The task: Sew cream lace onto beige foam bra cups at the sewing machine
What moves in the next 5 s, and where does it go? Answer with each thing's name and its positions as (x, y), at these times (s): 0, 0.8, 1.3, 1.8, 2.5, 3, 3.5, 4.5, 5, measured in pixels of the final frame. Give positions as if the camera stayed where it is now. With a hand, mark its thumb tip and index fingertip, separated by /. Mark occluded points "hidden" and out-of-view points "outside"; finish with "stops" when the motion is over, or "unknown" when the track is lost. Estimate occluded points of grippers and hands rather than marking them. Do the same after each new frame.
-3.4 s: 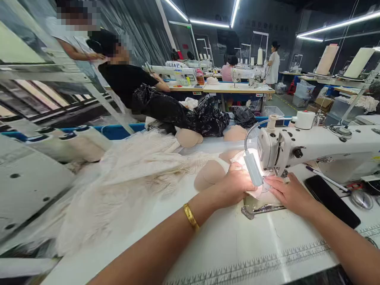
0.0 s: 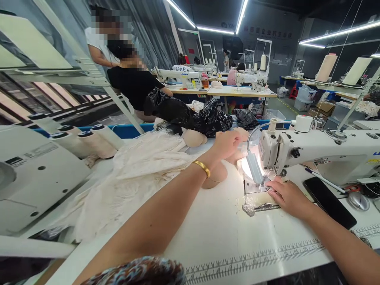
lace-covered beige bra cup: (248, 165) (243, 164) (236, 162) (231, 154) (240, 178) (241, 178) (233, 182) hidden hidden
cream lace piece: hidden hidden hidden hidden hidden hidden hidden (129, 165) (164, 202)
left hand: (237, 141)/(239, 145) (247, 150)/(247, 149) unknown

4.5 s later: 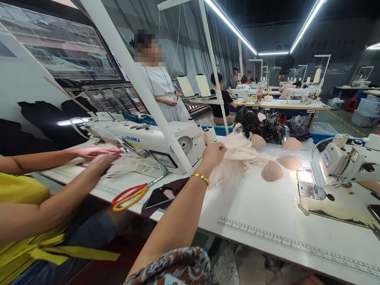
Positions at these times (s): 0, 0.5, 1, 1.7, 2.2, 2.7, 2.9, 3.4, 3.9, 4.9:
cream lace piece: (229, 149) (249, 175) (287, 221) (287, 221) (297, 219) (303, 214) (293, 218) (296, 215) (300, 216) (316, 187)
beige foam bra cup: (272, 170) (272, 170) (272, 170) (272, 170) (272, 170) (272, 170) (272, 170) (275, 169) (287, 182) (306, 186)
black thread snips: hidden hidden (356, 229) (361, 226) (364, 224) stops

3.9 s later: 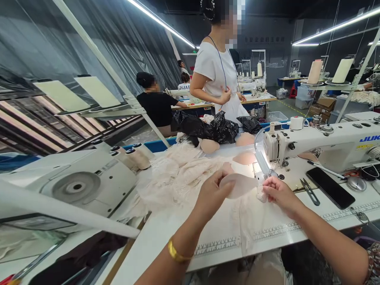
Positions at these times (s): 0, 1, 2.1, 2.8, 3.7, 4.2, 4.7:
cream lace piece: (251, 215) (255, 184) (265, 185) (267, 185) (267, 185) (267, 186) (261, 185)
beige foam bra cup: (237, 185) (252, 183) (265, 188) (267, 188) (267, 186) (267, 188) (261, 185)
left hand: (233, 180)/(230, 182) (244, 186)/(242, 196) (263, 189)/(260, 196) (264, 190)/(265, 193) (267, 181)/(267, 187) (266, 180)/(263, 186) unknown
right hand: (262, 186)/(265, 188) (267, 187)/(259, 184) (278, 187)/(271, 193) (276, 193)/(269, 197) (276, 183)/(270, 184) (277, 184)/(272, 185) (276, 188)/(274, 193)

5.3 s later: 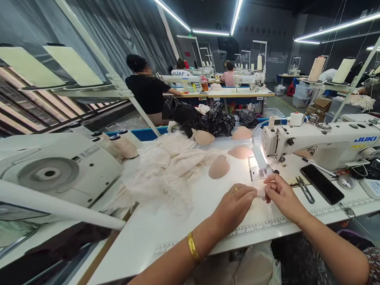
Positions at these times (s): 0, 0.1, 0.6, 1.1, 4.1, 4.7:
cream lace piece: (260, 192) (260, 194) (257, 203) (259, 209) (266, 185) (265, 185)
beige foam bra cup: (259, 192) (259, 194) (261, 209) (265, 209) (263, 184) (263, 183)
left hand: (248, 195)/(256, 199) (247, 196)/(256, 199) (267, 223)/(279, 215) (252, 191)/(257, 190) (253, 181)/(251, 185) (249, 180)/(251, 186)
right hand: (262, 188)/(265, 185) (264, 187)/(265, 185) (270, 196)/(270, 188) (269, 214)/(270, 197) (274, 179)/(265, 182) (274, 182)/(268, 188)

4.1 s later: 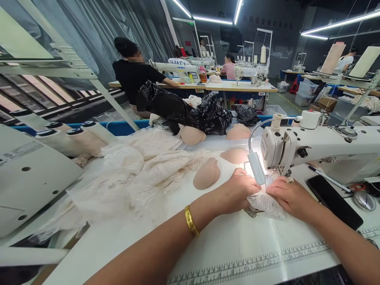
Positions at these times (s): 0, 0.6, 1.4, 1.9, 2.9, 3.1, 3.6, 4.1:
cream lace piece: (265, 202) (264, 201) (267, 191) (261, 195) (265, 194) stops
beige foam bra cup: (262, 199) (263, 199) (266, 191) (261, 195) (265, 195) stops
right hand: (276, 193)/(265, 197) (277, 197)/(268, 204) (280, 184)/(271, 184) (273, 200)/(261, 191) (281, 191)/(265, 181) (281, 190)/(266, 181) (280, 181)/(273, 180) (280, 184)/(275, 185)

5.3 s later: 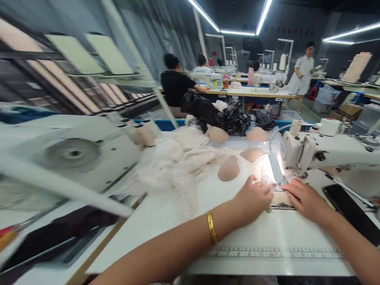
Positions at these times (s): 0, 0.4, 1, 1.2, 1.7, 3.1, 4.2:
cream lace piece: hidden (178, 202) (240, 221) (241, 225) (255, 215) (254, 219) (255, 264)
beige foam bra cup: (252, 154) (252, 154) (252, 154) (252, 154) (255, 155) (254, 156) (266, 233)
left hand: (265, 199)/(267, 200) (199, 217)/(202, 212) (222, 197)/(222, 203) (226, 197)/(226, 206) (245, 160)/(250, 154) (244, 156)/(249, 154) (271, 251)/(283, 224)

